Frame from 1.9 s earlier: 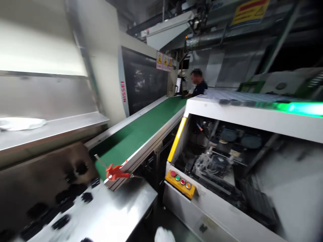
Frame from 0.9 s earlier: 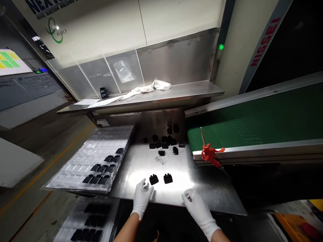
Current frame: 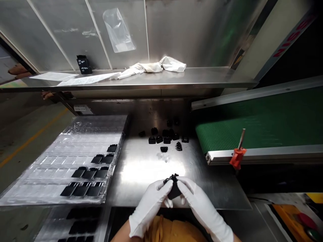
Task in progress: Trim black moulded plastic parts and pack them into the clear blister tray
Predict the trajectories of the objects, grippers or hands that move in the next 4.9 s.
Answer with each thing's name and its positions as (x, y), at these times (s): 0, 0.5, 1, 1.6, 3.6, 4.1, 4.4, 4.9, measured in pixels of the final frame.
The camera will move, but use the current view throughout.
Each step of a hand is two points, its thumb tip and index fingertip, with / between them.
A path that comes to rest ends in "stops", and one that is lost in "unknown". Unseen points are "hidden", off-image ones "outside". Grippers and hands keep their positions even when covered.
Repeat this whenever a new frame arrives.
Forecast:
red air blow gun with metal nozzle: (238, 157) (238, 157) (238, 157) (238, 157) outside (212, 231) (206, 207) (204, 190)
black moulded plastic part: (168, 182) (174, 177) (176, 177) (175, 179) (163, 226) (162, 229) (163, 220) (190, 207)
black moulded plastic part: (175, 189) (179, 192) (182, 191) (186, 195) (176, 180) stops
left hand: (173, 181)/(176, 190) (173, 178)/(187, 191) (176, 184)/(184, 199) (187, 200)/(190, 212) (163, 203)/(168, 216) (161, 207)/(165, 219) (161, 199)/(167, 210) (190, 187)/(195, 196)
right hand: (177, 181)/(172, 180) (186, 187)/(179, 182) (183, 188)/(180, 189) (186, 190)/(182, 196) outside (227, 235)/(220, 237) (208, 208)/(209, 212) (195, 201)/(201, 195)

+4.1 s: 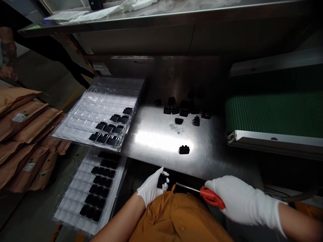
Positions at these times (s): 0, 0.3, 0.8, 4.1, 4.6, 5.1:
red air blow gun with metal nozzle: (209, 196) (210, 177) (222, 162) hidden hidden (214, 186)
black moulded plastic part: (162, 181) (164, 176) (194, 174) (161, 172) (158, 166) (163, 170)
left hand: (164, 166)/(166, 175) (165, 160)/(169, 169) (199, 158)/(202, 166) (158, 152)/(169, 160) (157, 152)/(170, 155) (172, 181)/(174, 166)
right hand: (225, 204)/(217, 203) (213, 179)/(213, 183) (201, 170)/(210, 167) unknown

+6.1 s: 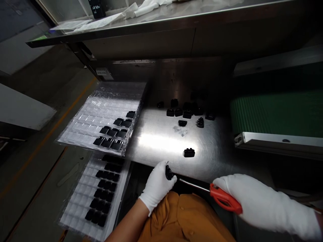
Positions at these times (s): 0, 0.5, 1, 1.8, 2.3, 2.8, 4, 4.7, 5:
red air blow gun with metal nozzle: (222, 197) (221, 193) (214, 199) (209, 197) (212, 193) (212, 198) (213, 202) (210, 199) (211, 194)
black moulded plastic part: (169, 173) (171, 177) (161, 169) (158, 166) (162, 168) (163, 169) (160, 167) stops
left hand: (173, 177)/(170, 162) (174, 178)/(174, 157) (166, 161)/(163, 165) (165, 161)/(160, 159) (153, 154)/(165, 157) (162, 158)/(163, 156) (158, 158)/(160, 154) (155, 153)/(160, 156) (166, 156)/(165, 162)
right hand: (236, 202)/(228, 204) (235, 201)/(228, 203) (226, 206)/(219, 205) (221, 202)/(215, 203) (222, 201)/(217, 204) (221, 202)/(216, 204) (223, 208)/(218, 208) (219, 204)/(216, 205) (221, 200)/(217, 203)

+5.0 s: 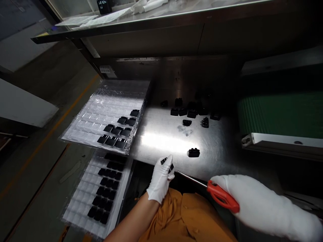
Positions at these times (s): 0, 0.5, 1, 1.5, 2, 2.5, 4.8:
black moulded plastic part: (168, 165) (166, 165) (168, 167) (167, 170) (165, 163) (165, 162) (153, 167)
left hand: (173, 155)/(171, 161) (171, 160)/(168, 162) (164, 154)/(167, 157) (164, 157)/(169, 159) (165, 157)/(166, 156) (170, 161)/(167, 157) (160, 161)/(156, 153)

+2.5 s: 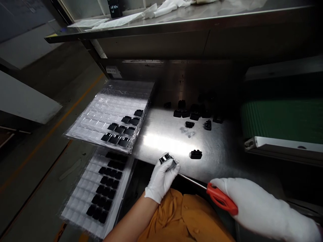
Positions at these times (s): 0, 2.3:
black moulded plastic part: (168, 162) (156, 165)
left hand: (173, 161)/(169, 157) (163, 160)/(160, 152)

